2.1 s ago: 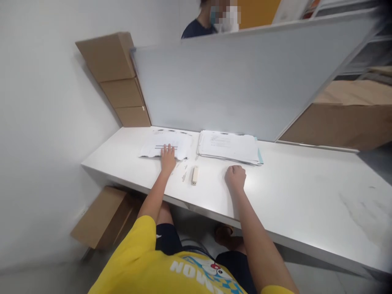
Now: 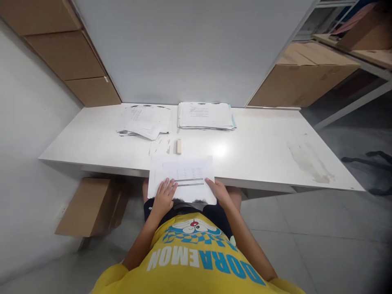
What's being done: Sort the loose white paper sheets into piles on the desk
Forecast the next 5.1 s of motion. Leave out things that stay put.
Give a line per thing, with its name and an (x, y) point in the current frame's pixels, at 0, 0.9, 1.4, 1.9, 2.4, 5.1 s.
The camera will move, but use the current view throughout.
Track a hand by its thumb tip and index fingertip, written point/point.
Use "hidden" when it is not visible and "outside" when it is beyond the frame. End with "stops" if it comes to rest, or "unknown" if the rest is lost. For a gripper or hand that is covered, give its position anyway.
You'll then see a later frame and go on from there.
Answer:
white sheet with two dark stripes: (182, 178) (180, 170) (181, 163) (185, 163) (191, 162) (205, 118)
white sheet with lines of text: (144, 121) (144, 121) (144, 121) (144, 121) (144, 121) (150, 168)
left hand: (168, 198)/(178, 183) (173, 174)/(175, 164) (171, 161)/(169, 152) (171, 157)/(180, 150) (170, 148)/(176, 140) unknown
right hand: (204, 179)/(203, 182) (202, 168)/(200, 172) (205, 162)/(204, 164) (208, 162)/(206, 165) (214, 160)/(211, 160) (182, 170)/(172, 170)

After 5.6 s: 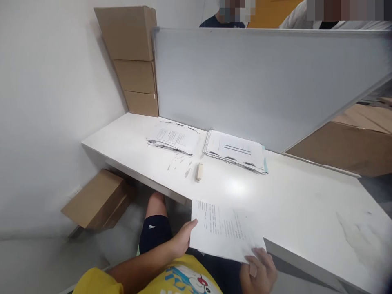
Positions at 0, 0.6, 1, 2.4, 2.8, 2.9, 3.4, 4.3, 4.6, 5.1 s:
white sheet with lines of text: (227, 231) (216, 225) (216, 217) (220, 198) (237, 151) stops
left hand: (199, 220)/(208, 225) (197, 214)/(195, 212) (187, 205)/(183, 192) (196, 185)/(205, 176) (198, 182)/(202, 169) (198, 182)/(202, 170) (198, 182)/(203, 171) (196, 182)/(202, 171) (196, 182)/(201, 171) (196, 183)/(200, 177)
right hand: (247, 259)/(246, 258) (238, 237)/(237, 234) (236, 227)/(236, 227) (243, 209)/(245, 211) (256, 161)/(257, 166) (251, 157)/(255, 162) (222, 145)/(228, 145) (193, 153)/(193, 155) (190, 150)/(192, 149) (186, 148)/(189, 149)

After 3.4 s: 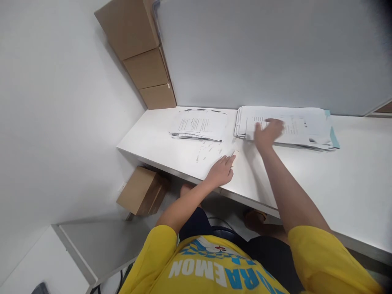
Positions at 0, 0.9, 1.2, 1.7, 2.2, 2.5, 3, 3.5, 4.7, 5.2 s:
white sheet with boxed text and black edge marks: (199, 124) (199, 124) (198, 124) (197, 125) (194, 124) (193, 123) (192, 126) (194, 139) (198, 132) (233, 161)
left hand: (232, 170)/(236, 156) (230, 169)/(234, 157) (229, 170)/(234, 157) (229, 170)/(232, 164) (233, 169)/(236, 162) (233, 168)/(236, 154) (229, 169)/(234, 165) (228, 169)/(230, 163) unknown
right hand: (258, 122)/(267, 121) (221, 138)/(221, 140) (216, 135)/(218, 133) (211, 134)/(214, 135) (201, 123)/(205, 121) (193, 130)/(197, 123) (197, 136)/(196, 137) (207, 150)/(202, 149) (216, 136)/(213, 133) (273, 168)/(281, 153)

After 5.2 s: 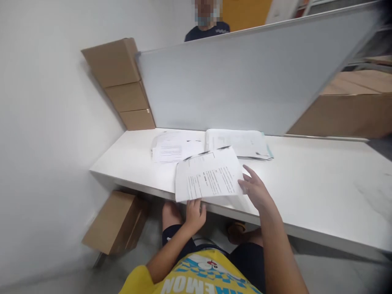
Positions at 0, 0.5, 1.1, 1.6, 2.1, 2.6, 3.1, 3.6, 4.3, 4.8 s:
white sheet with boxed text and black edge marks: (208, 175) (242, 207) (237, 202) (238, 201) (237, 203) (233, 194) (231, 193) (228, 201) (240, 202) (241, 201)
left hand: (206, 205)/(204, 198) (208, 203)/(208, 200) (221, 208)/(217, 201) (223, 209)/(221, 204) (221, 213)/(218, 208) (218, 202)/(214, 196) (198, 182)/(194, 170) (201, 186)/(200, 175) (208, 188)/(201, 176) (205, 187)/(201, 176)
right hand: (237, 178)/(241, 165) (278, 198)/(274, 187) (254, 199)/(258, 189) (241, 201)/(243, 190) unknown

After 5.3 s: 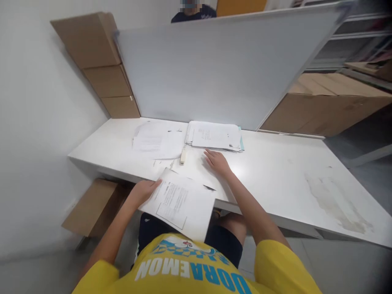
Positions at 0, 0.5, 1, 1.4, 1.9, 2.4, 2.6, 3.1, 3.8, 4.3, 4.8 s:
white sheet with boxed text and black edge marks: (179, 203) (185, 145) (210, 131) (207, 140) (209, 136) (212, 132) (211, 136) stops
left hand: (156, 186)/(162, 181) (177, 130)/(181, 127) (193, 123)/(193, 120) (190, 143)/(191, 139) (204, 148)/(212, 146) (208, 143)/(213, 139) (210, 149)/(215, 147) (149, 174)/(154, 168) (165, 153)/(158, 145) (159, 151)/(160, 151) (165, 153)/(160, 149)
right hand: (206, 158)/(203, 153) (222, 156)/(218, 153) (219, 153)/(217, 148) (220, 156)/(218, 152) (220, 156)/(218, 152) (220, 155)/(218, 151) (221, 156)/(218, 152) (220, 159)/(219, 155) stops

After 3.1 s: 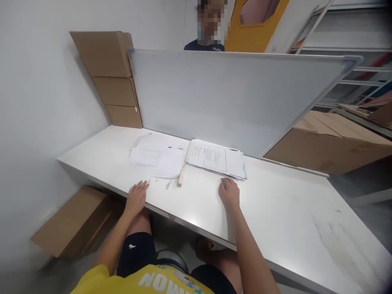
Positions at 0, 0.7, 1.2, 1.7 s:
left hand: (144, 190)/(150, 183) (165, 168)/(158, 158) (158, 165)/(159, 165) (164, 168)/(160, 163)

